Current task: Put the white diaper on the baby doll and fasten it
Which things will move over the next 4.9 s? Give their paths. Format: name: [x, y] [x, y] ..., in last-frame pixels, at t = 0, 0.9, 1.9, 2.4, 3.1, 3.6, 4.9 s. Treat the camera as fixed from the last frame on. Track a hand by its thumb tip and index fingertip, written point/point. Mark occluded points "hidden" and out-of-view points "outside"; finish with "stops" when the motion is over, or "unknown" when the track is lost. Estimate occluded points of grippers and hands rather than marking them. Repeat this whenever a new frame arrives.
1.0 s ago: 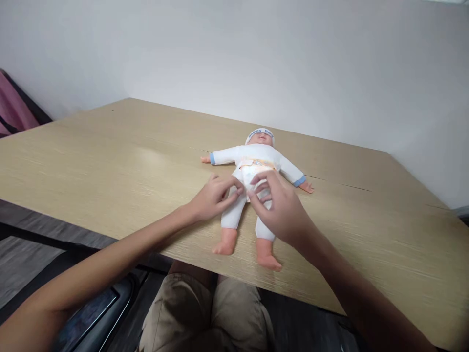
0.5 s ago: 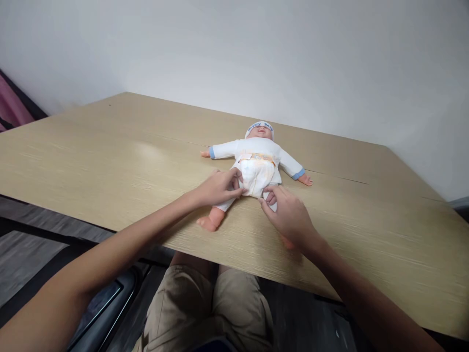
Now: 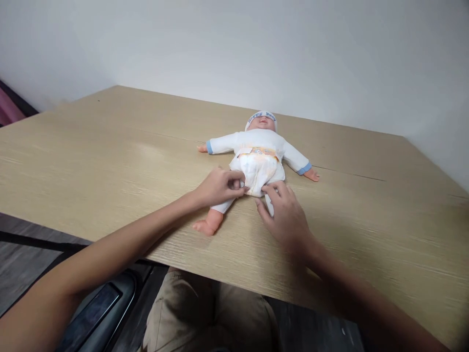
left hand: [247, 188]/[241, 190] [245, 191]/[241, 191] [247, 187]/[235, 174] [248, 189]/[240, 187] [249, 183]/[244, 181] [247, 181]/[244, 181] [247, 179]/[246, 177]
right hand: [259, 199]/[258, 193] [255, 203]/[260, 194] [266, 191]/[272, 190] [265, 193]/[267, 191] [262, 192]/[266, 191] [264, 192]/[266, 193] [265, 192]/[267, 195]

